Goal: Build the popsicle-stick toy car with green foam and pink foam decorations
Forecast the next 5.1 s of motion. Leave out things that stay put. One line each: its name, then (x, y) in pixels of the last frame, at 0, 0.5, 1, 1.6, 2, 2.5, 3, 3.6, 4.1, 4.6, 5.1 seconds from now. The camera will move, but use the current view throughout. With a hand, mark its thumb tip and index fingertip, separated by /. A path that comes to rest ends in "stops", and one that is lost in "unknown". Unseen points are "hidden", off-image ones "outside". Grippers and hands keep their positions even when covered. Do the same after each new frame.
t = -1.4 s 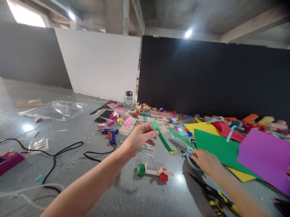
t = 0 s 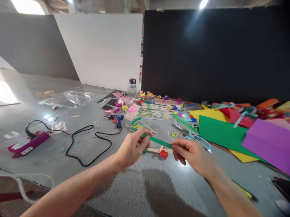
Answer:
short green foam strip: (158, 142) (152, 160) (149, 157) (146, 159) (145, 157) (152, 149) (156, 148) (149, 140) (142, 141) (148, 144) (161, 135)
popsicle-stick toy car: (156, 151) (156, 151) (156, 151) (154, 151) (154, 155) (153, 164) stops
left hand: (149, 138)/(152, 137) (151, 158)/(146, 156) (151, 160)/(151, 160) (154, 163)/(152, 168) (152, 161)/(150, 165) (154, 155)/(152, 161) (157, 152)/(158, 156) (149, 142)/(153, 148) (142, 140)/(143, 135) (150, 144)/(148, 147) (144, 133)/(147, 134)
right hand: (170, 145)/(172, 154) (163, 162)/(167, 171) (158, 162)/(163, 174) (164, 148)/(163, 146) (162, 155)/(162, 157) (160, 155)/(159, 158) (156, 151)/(158, 155) (154, 145)/(155, 151) (159, 156)/(167, 164) (154, 140)/(155, 144) (169, 128)/(173, 139)

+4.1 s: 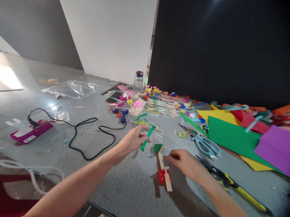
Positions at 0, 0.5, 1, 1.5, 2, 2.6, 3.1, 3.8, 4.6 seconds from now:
short green foam strip: (148, 138) (157, 143) (173, 135) (160, 145) (167, 138) (166, 152) stops
left hand: (148, 138)/(150, 132) (159, 143)/(156, 146) (153, 131)/(156, 132) (159, 147)/(159, 151) (154, 139)/(155, 141) (159, 157)/(160, 163) (161, 162)/(160, 166) (163, 157)/(163, 161) (163, 161)/(160, 163)
right hand: (165, 156)/(173, 164) (164, 140)/(164, 144) (183, 129)/(187, 140) (164, 136)/(167, 144) (177, 134)/(176, 141) (173, 139)/(175, 146) (166, 142)/(166, 145) (170, 140)/(168, 143) (170, 144)/(167, 149)

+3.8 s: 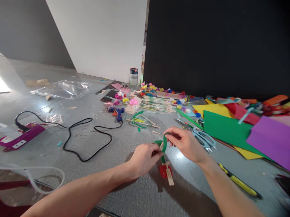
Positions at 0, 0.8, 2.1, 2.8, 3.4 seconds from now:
short green foam strip: (164, 146) (163, 148) (150, 155) (116, 166) (121, 158)
left hand: (161, 154)/(160, 157) (161, 157)/(158, 159) (153, 138)/(160, 141) (123, 151)/(125, 156) (127, 144)/(128, 147)
right hand: (166, 136)/(165, 139) (166, 141)/(164, 145) (158, 179)/(150, 171) (175, 144)/(174, 143) (168, 136)/(168, 138)

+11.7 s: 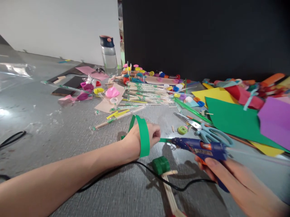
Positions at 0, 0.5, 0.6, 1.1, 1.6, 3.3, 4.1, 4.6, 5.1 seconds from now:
blue hot glue gun: (208, 151) (207, 149) (209, 149) (208, 150) (211, 150) (215, 150) (216, 149) (217, 151) (223, 148)
right hand: (203, 164)/(200, 169) (206, 163)/(197, 162) (208, 160)/(200, 161) (209, 162)/(200, 161) (210, 162)/(204, 165) (222, 157)/(212, 160) (218, 161)/(210, 164) (214, 164)/(208, 167) (220, 155)/(212, 163)

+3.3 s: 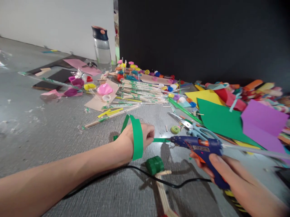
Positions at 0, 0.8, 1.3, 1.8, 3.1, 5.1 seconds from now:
blue hot glue gun: (205, 149) (206, 148) (207, 150) (212, 148) (195, 149) (200, 151)
right hand: (211, 156)/(202, 159) (208, 161)/(200, 163) (204, 163)/(198, 165) (209, 155)/(202, 161) (197, 157)/(191, 161) (206, 176)/(196, 166)

